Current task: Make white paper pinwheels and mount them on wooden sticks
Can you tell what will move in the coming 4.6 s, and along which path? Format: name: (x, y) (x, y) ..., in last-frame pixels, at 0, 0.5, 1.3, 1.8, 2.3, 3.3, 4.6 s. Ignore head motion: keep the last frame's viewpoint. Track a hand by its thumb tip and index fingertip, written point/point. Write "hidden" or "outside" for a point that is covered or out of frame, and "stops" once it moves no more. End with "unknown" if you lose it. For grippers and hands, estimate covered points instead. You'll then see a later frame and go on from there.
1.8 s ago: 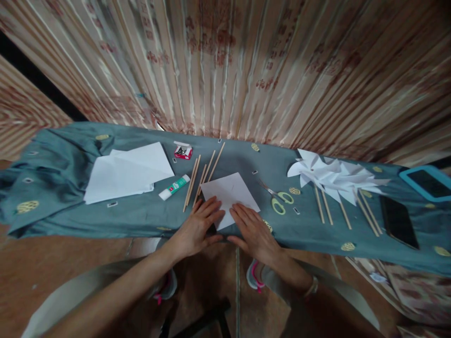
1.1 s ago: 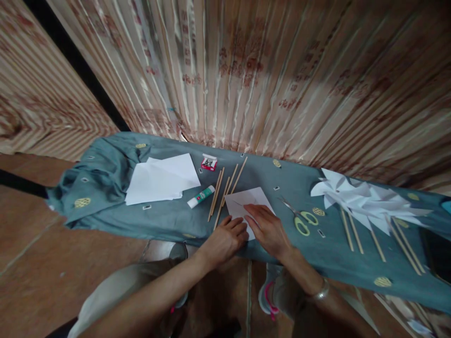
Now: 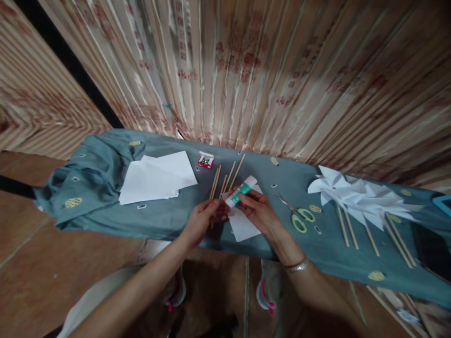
green and white glue stick: (243, 190) (251, 210) (266, 221) (267, 217) (273, 212) (260, 219) (266, 215)
white glue stick cap: (230, 201) (242, 216) (258, 234) (258, 230) (257, 221) hidden (252, 227)
left hand: (222, 200)/(227, 205) (252, 221)/(251, 209) (267, 237)/(264, 250) (271, 231)/(263, 246) (267, 230)/(262, 224) (265, 238)/(263, 229) (263, 232)/(258, 237)
right hand: (240, 196)/(237, 190) (247, 221)/(244, 205) (264, 225)/(260, 225) (264, 220)/(261, 218) (266, 214)/(268, 216) (256, 227)/(253, 217) (255, 224)/(252, 219)

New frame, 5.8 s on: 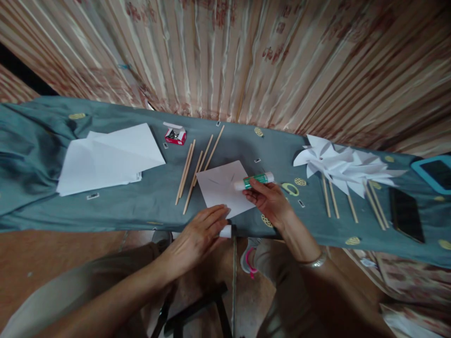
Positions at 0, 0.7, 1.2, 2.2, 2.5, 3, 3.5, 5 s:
green and white glue stick: (256, 180) (255, 183) (260, 179) (244, 180) (241, 179) stops
white glue stick cap: (225, 231) (232, 233) (233, 234) (232, 225) stops
left hand: (224, 236)/(232, 226) (229, 237)/(239, 226) (230, 238)/(238, 228) (233, 230)/(233, 220) stops
right hand: (249, 180)/(250, 181) (252, 178)/(251, 184) (252, 182)/(251, 182) (234, 188)/(234, 182) (232, 189)/(232, 182) (232, 191)/(229, 184) (231, 192)/(230, 186) (232, 190)/(233, 186)

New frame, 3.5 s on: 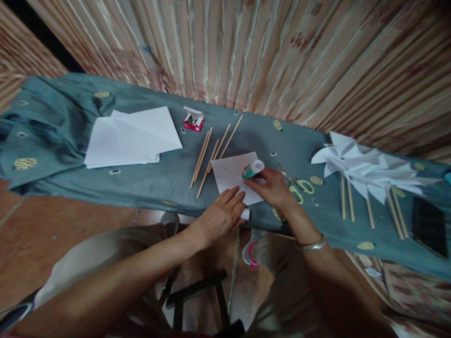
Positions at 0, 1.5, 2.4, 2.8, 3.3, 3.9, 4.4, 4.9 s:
green and white glue stick: (253, 170) (253, 170) (255, 167) (283, 161) (270, 173) (264, 176) (258, 180) (254, 185)
white glue stick cap: (245, 214) (245, 215) (245, 214) (246, 207) (236, 185) stops
left hand: (244, 218)/(245, 210) (244, 220)/(243, 208) (245, 219)/(244, 209) (247, 213)/(251, 202) (244, 194)/(241, 184) (244, 194)/(241, 186) (241, 196)/(242, 188) (239, 196)/(239, 187)
right hand: (244, 181)/(243, 176) (246, 179)/(246, 176) (243, 176)/(246, 174) (271, 163)/(273, 161) (264, 177)/(260, 174) (258, 180)/(253, 177) (251, 185)/(246, 180) (258, 177)/(252, 173)

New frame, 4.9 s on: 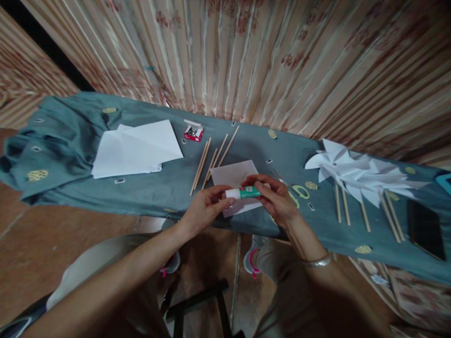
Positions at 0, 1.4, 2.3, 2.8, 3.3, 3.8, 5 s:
green and white glue stick: (250, 192) (242, 195) (174, 155) (173, 160) (176, 161) stops
white glue stick cap: (233, 194) (223, 198) (158, 161) (160, 167) (163, 170) stops
left hand: (237, 202)/(237, 193) (231, 204)/(232, 201) (165, 161)/(164, 155) (168, 168)/(164, 158) (171, 170)/(163, 151) (223, 211)/(229, 194) (218, 205)/(233, 200)
right hand: (253, 184)/(249, 180) (241, 199)/(240, 194) (249, 187)/(246, 177) (260, 187)/(256, 178) (234, 221)/(236, 203) (230, 217)/(234, 206) (246, 206)/(238, 205)

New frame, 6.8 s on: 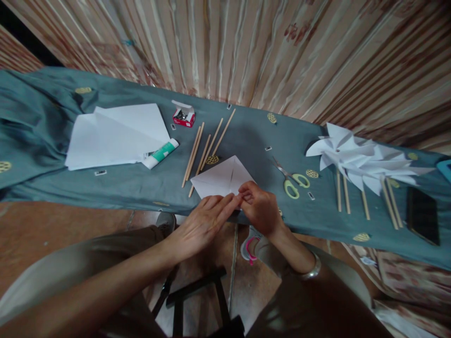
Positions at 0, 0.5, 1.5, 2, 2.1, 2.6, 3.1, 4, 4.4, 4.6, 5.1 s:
white paper square with diagonal slits: (228, 187) (229, 186) (228, 186) (229, 187) (229, 186) (229, 187) (228, 186) (221, 191) (223, 191) (220, 190) (221, 185)
left hand: (223, 219)/(244, 198) (220, 218)/(243, 198) (220, 217)/(242, 198) (215, 214)/(238, 191) (213, 215)/(239, 193) (215, 215)/(236, 190) (227, 219)/(237, 203) (190, 194)/(203, 187) (193, 190)/(204, 187) (194, 184)/(206, 181) (183, 182)/(203, 169)
right hand: (239, 197)/(239, 195) (240, 198)/(238, 195) (239, 197)/(238, 195) (236, 197)/(235, 200) (236, 198)/(235, 202) (237, 199)/(234, 199) (255, 187)/(251, 183) (256, 200)/(246, 191) (249, 218)/(242, 197) (247, 218)/(240, 204) (243, 213)/(234, 210)

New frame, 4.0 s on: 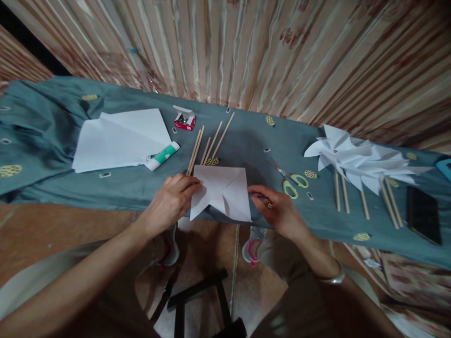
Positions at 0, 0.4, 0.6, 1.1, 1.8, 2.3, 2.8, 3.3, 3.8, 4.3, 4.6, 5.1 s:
left hand: (191, 195)/(204, 188) (194, 191)/(205, 188) (195, 185)/(206, 182) (184, 183)/(203, 170) (194, 202)/(208, 183) (208, 199)/(213, 183) (208, 198)/(213, 188) (207, 199)/(212, 191) (212, 214)/(222, 206) stops
right hand: (255, 201)/(246, 191) (249, 218)/(241, 197) (247, 218)/(239, 205) (243, 213)/(233, 210) (239, 208)/(232, 206) (237, 222)/(230, 203) (225, 198)/(223, 200) (220, 193)/(221, 193) (224, 190)/(220, 187) (222, 187)/(218, 184) stops

